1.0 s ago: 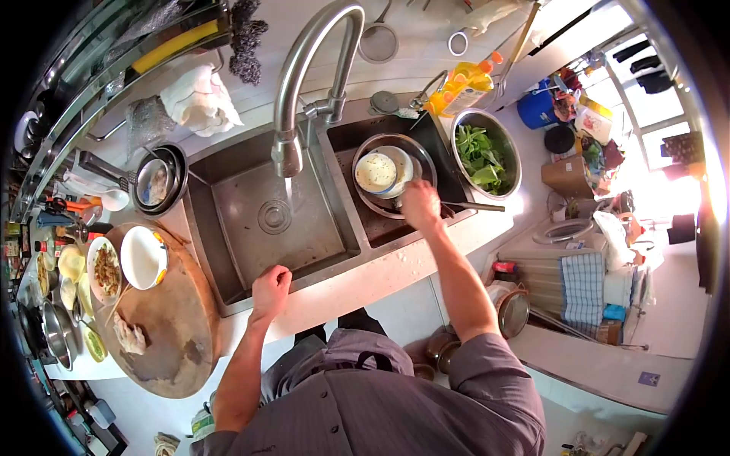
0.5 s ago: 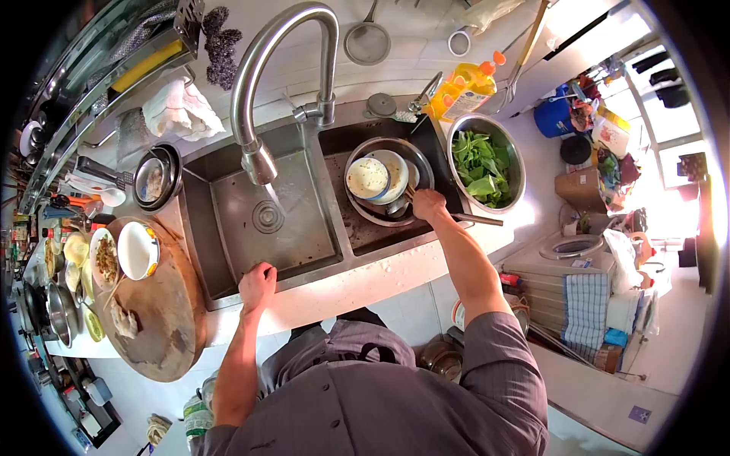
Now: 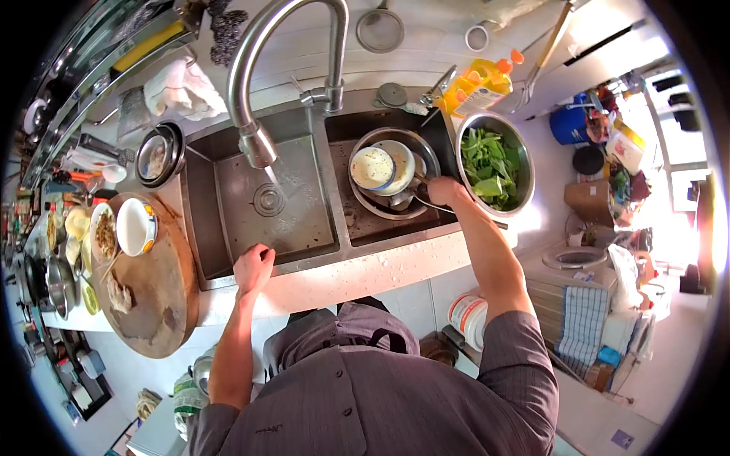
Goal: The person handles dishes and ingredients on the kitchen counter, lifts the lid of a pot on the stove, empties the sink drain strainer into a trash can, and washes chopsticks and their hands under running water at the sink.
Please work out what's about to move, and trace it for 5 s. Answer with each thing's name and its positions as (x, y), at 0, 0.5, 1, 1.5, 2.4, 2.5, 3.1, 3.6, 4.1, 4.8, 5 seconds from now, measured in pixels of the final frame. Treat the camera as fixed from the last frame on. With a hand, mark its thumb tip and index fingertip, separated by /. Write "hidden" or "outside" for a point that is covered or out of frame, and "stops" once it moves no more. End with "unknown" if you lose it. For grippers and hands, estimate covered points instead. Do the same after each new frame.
bunch of brown wooden chopsticks: (421, 179) (422, 198) (423, 221) (315, 251) (143, 265) (134, 283) (125, 307) (123, 295) (181, 261) (252, 186) (271, 180)
pair of light wooden chopsticks: (109, 268) (109, 268) (109, 268) (116, 263) (113, 296) (115, 288) (117, 292) hidden hidden hidden hidden
thin wooden chopstick: (164, 214) (164, 214) (164, 214) (164, 214) (164, 214) (164, 214) (164, 214) (171, 207) (189, 220) hidden hidden
left hand: (271, 250)/(266, 252) (270, 255)/(262, 252) (99, 285)/(91, 279) (106, 280)/(103, 272) (131, 325)/(133, 322) (137, 319)/(131, 314) (131, 290)/(131, 292) (142, 288)/(145, 293) (194, 285)/(196, 286) (270, 217)/(264, 209) (284, 196)/(277, 188)
right hand: (435, 193)/(435, 192) (428, 199)/(427, 205) (432, 245)/(434, 241) (319, 289)/(328, 279) (155, 298)/(158, 282) (140, 309)/(143, 295) (167, 266)/(158, 250) (177, 210)/(177, 201) (212, 257)/(219, 265) (230, 206)/(233, 177) (250, 189)/(254, 186)

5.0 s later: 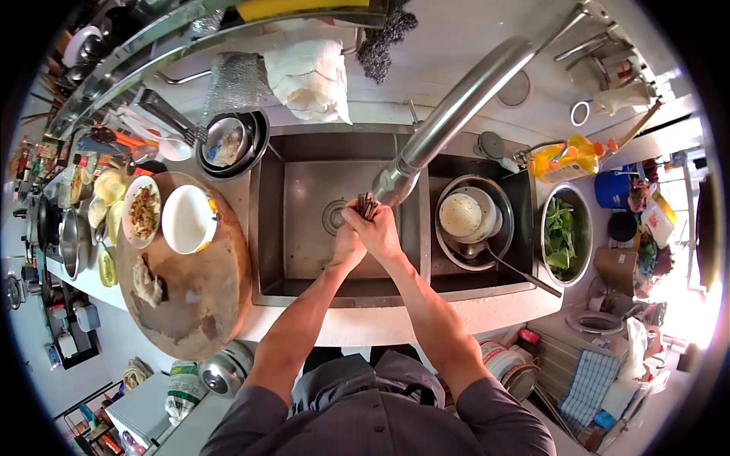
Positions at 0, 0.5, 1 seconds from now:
left hand: (373, 226)/(365, 214) (350, 171)/(367, 169) (358, 187)/(371, 185)
right hand: (347, 214)/(352, 212) (357, 205)/(360, 184) (361, 206)/(370, 187)

